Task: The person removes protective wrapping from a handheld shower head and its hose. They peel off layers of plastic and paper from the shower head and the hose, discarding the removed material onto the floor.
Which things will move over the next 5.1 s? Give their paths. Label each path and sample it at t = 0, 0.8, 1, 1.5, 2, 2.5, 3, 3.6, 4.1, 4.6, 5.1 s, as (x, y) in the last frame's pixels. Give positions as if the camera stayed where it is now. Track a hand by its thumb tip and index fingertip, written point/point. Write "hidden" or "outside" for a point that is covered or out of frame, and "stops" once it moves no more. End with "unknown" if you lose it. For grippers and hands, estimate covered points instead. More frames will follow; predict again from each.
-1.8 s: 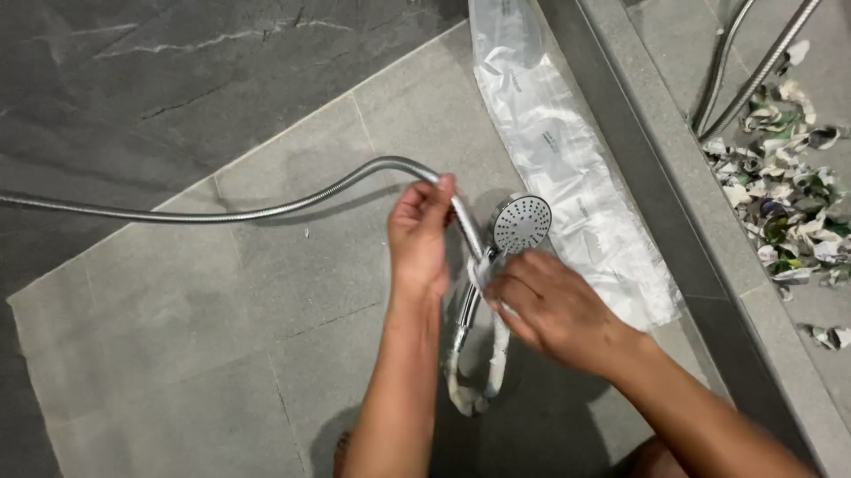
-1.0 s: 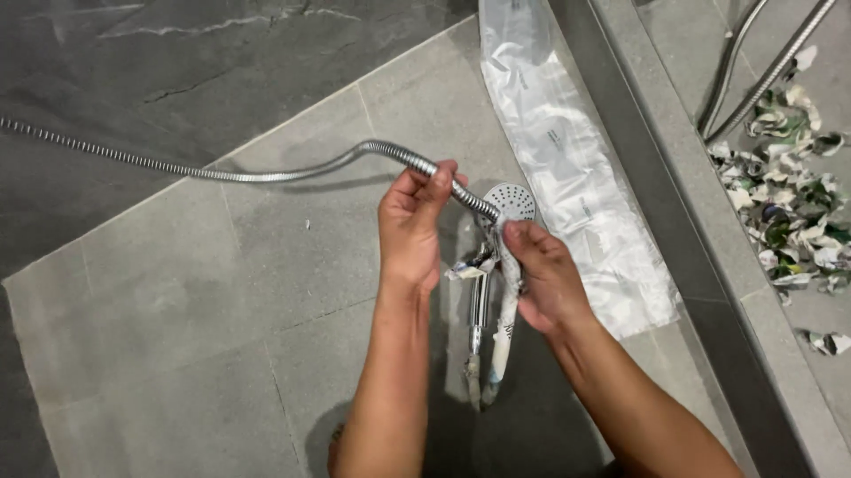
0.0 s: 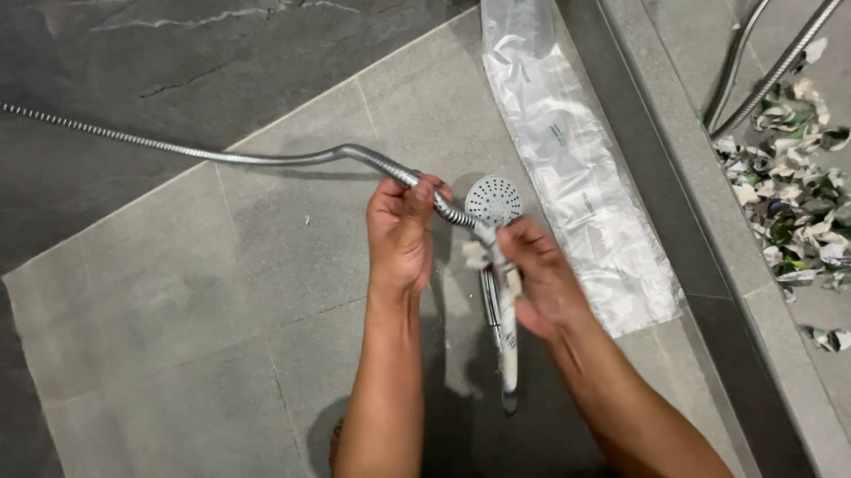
chrome shower head with metal hose: (452, 212) (478, 216) (484, 213) (491, 203) (492, 215) (485, 212) (506, 218) (485, 213) (536, 170) outside (436, 106)
white strip of paper wrapping: (487, 252) (678, 183) (848, 172) hidden hidden hidden hidden hidden hidden hidden hidden
green and blue printed paper wrapping: hidden (536, 276) (551, 243) (521, 200) (540, 212) (482, 290) (501, 287) (530, 241) (505, 310) (472, 250) (377, 200)
left hand: (426, 186)/(429, 181) (453, 189)/(462, 196) (455, 186)/(467, 194) (462, 177)/(470, 190) (494, 214)/(491, 197) (477, 179)/(461, 184) (488, 197)/(492, 181) (467, 179)/(461, 194) (529, 117)/(527, 121) outside (436, 69)/(456, 54)
right hand: (501, 233)/(499, 242) (753, 168)/(756, 171) (812, 152)/(802, 152) (527, 235)/(522, 232) (563, 202)/(541, 212) (487, 307)/(496, 309) (559, 238)/(532, 259) (537, 274)/(537, 268) (603, 213)/(557, 218) (695, 59)/(574, 216) (528, 112)/(519, 123)

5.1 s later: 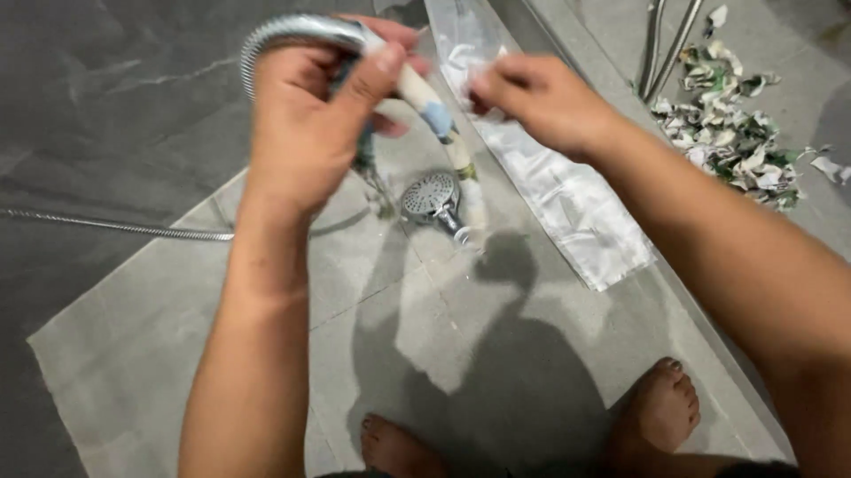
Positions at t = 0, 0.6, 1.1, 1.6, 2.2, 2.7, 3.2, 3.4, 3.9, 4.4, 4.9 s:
chrome shower head with metal hose: (399, 77) (425, 82) (419, 98) (412, 68) (409, 91) (427, 94) (436, 94) stops
small flat metal blade: hidden hidden hidden hidden (573, 179) (548, 101) (470, 147) (472, 133) (453, 146) (461, 159) (463, 170)
green and blue printed paper wrapping: (368, 153) (433, 177) (414, 173) (408, 146) (397, 166) (413, 172) (417, 187) (424, 197) (424, 201) (426, 199) (423, 194)
left hand: (394, 49)/(407, 40) (438, 97)/(447, 109) (432, 122)/(465, 116) (394, 74)/(421, 80) (390, 87)/(413, 94) (425, 108)/(462, 98) (422, 100)/(460, 116) (438, 104)/(451, 126) (450, 112)/(451, 141) (447, 115)/(457, 140) (439, 107)/(453, 135)
right hand: (478, 90)/(474, 103) (563, 209)/(581, 205) (580, 197)/(585, 184) (586, 174)/(586, 163) (578, 188)/(581, 183) (565, 115)/(535, 91) (495, 143)/(493, 126) (496, 129)/(491, 120) (484, 150)/(486, 135) (486, 159)/(483, 148) (487, 176)/(486, 166)

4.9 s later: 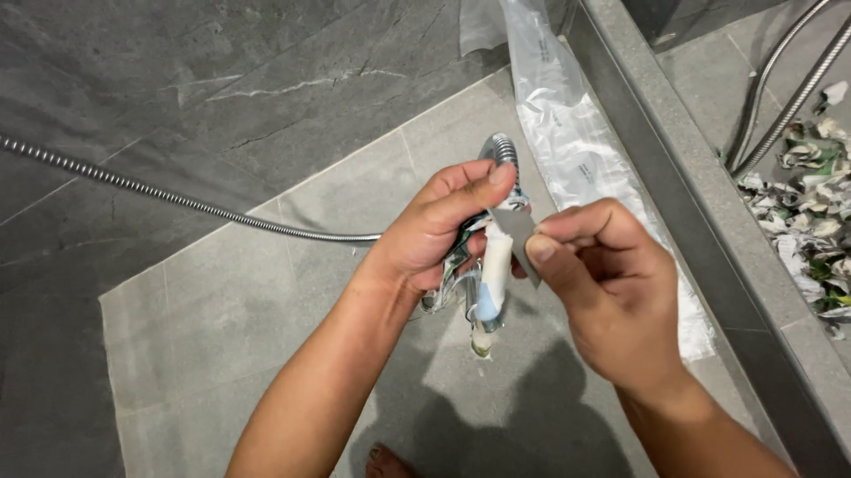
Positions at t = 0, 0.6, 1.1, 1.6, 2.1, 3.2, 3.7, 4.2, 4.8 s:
chrome shower head with metal hose: (504, 159) (502, 157) (482, 161) (513, 172) (515, 163) (520, 165) (513, 174) (525, 191) (527, 193)
small flat metal blade: (519, 236) (519, 272) (581, 212) hidden hidden hidden hidden hidden hidden
green and blue printed paper wrapping: (472, 252) (472, 251) (460, 228) (495, 233) (531, 208) (540, 206) (521, 205) (521, 244) (526, 241)
left hand: (504, 171)/(514, 198) (507, 170)/(517, 199) (480, 168)/(500, 190) (518, 186)/(534, 195) (537, 204)/(530, 210) (546, 210)/(525, 231) (526, 206)/(500, 220) (536, 226)/(501, 236) (525, 212)/(507, 229)
right hand: (542, 247)/(543, 236) (535, 276)/(545, 268) (597, 219)/(594, 217) (544, 236)/(503, 242) (520, 239)/(534, 262) (574, 208)/(541, 271) (514, 237)/(505, 228) (528, 238)/(540, 255) (544, 217)/(513, 232)

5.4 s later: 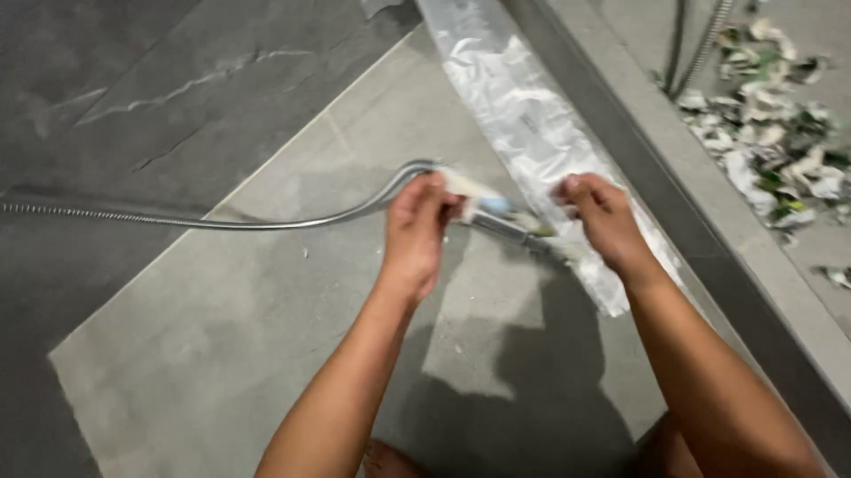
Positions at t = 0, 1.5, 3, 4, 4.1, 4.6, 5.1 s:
chrome shower head with metal hose: (445, 178) (451, 161) (448, 183) (503, 108) (489, 120) (499, 127) (461, 174)
green and blue printed paper wrapping: (468, 193) (494, 176) (490, 204) (507, 176) (561, 128) (493, 183) (488, 193)
left hand: (439, 184)/(450, 181) (477, 206)/(483, 210) (509, 218)/(512, 234) (492, 227)/(492, 253) (477, 233)/(476, 254) (518, 206)/(515, 215) (489, 199)/(500, 231)
right hand: (570, 182)/(557, 199) (514, 219)/(519, 198) (520, 196)/(514, 208) (546, 127)/(522, 135) (591, 89)/(566, 110) (517, 136)/(498, 157) (531, 181)/(517, 213)

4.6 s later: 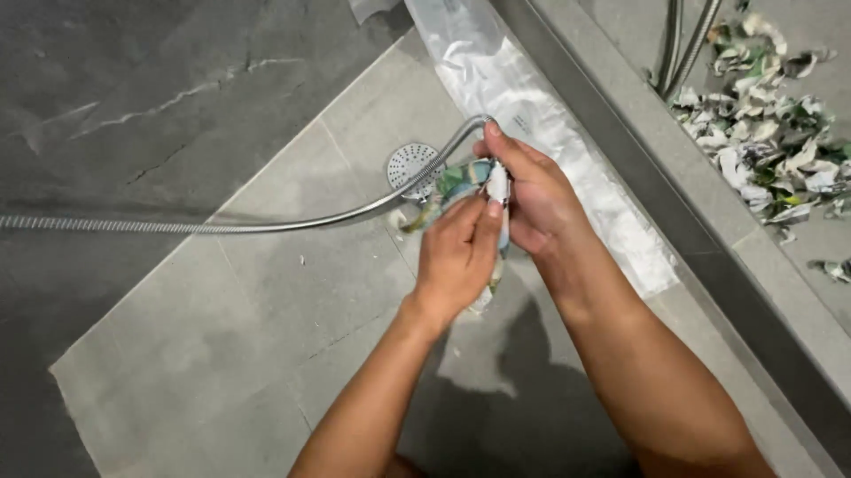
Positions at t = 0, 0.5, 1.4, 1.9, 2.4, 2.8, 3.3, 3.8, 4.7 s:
chrome shower head with metal hose: (476, 125) (440, 174) (422, 209) (426, 194) (487, 195) (466, 224) (443, 217) (495, 172) (533, 152)
green and blue printed paper wrapping: (472, 182) (467, 192) (439, 241) (455, 214) (536, 130) (794, 117) hidden hidden hidden
blue and cream paper wrapping: hidden hidden hidden hidden hidden (472, 292) (478, 279) (501, 247) (546, 215)
left hand: (496, 204)/(495, 213) (469, 198)/(482, 230) (415, 226)/(453, 233) (474, 242)/(469, 221) (504, 294)/(509, 261) (476, 262)/(487, 251) (460, 244)/(474, 241) (490, 285)/(481, 290) (514, 194)/(510, 185)
right hand: (495, 134)/(478, 156) (510, 178)/(498, 211) (432, 252)/(414, 248) (462, 220)/(470, 228) (554, 120)/(559, 126) (823, 124)/(843, 124) (781, 142)/(786, 130) (491, 162)/(485, 171) (538, 120)/(509, 138)

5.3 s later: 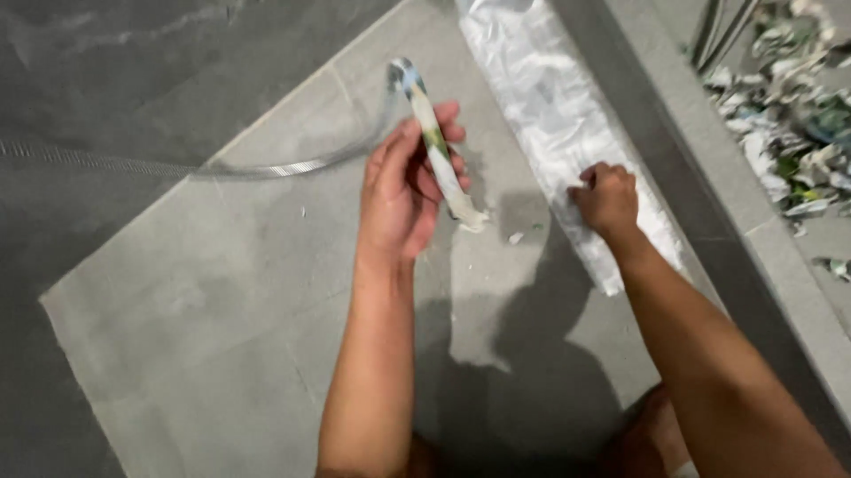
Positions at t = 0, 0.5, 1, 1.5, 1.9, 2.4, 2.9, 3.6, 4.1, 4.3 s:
chrome shower head with metal hose: (415, 90) (436, 112) (501, 108) (492, 92) (489, 92) (481, 97) (473, 97) (454, 113) (456, 117) (452, 121)
small flat metal blade: hidden (586, 172) (555, 112) (511, 119) (509, 116) (505, 141) (498, 173) hidden hidden hidden
blue and cream paper wrapping: (433, 139) (456, 163) (505, 156) (495, 151) (493, 150) (486, 148) (479, 144) (480, 176) (476, 165) (469, 161)
left hand: (411, 125)/(449, 110) (449, 155)/(456, 120) (509, 188)/(510, 143) (498, 175)/(501, 142) (495, 169)/(499, 142) (486, 164)/(491, 138) (482, 161)/(486, 136) (475, 149)/(485, 153) (459, 150)/(478, 146) (452, 150)/(463, 168)
right hand: (573, 192)/(588, 178) (597, 174)/(602, 168) (575, 123)/(578, 100) (524, 130)/(525, 108) (521, 128)/(522, 113) (517, 150)/(516, 138) (509, 174)/(512, 162) (583, 186)/(590, 179) (484, 199)/(479, 223) (480, 192)/(483, 197)

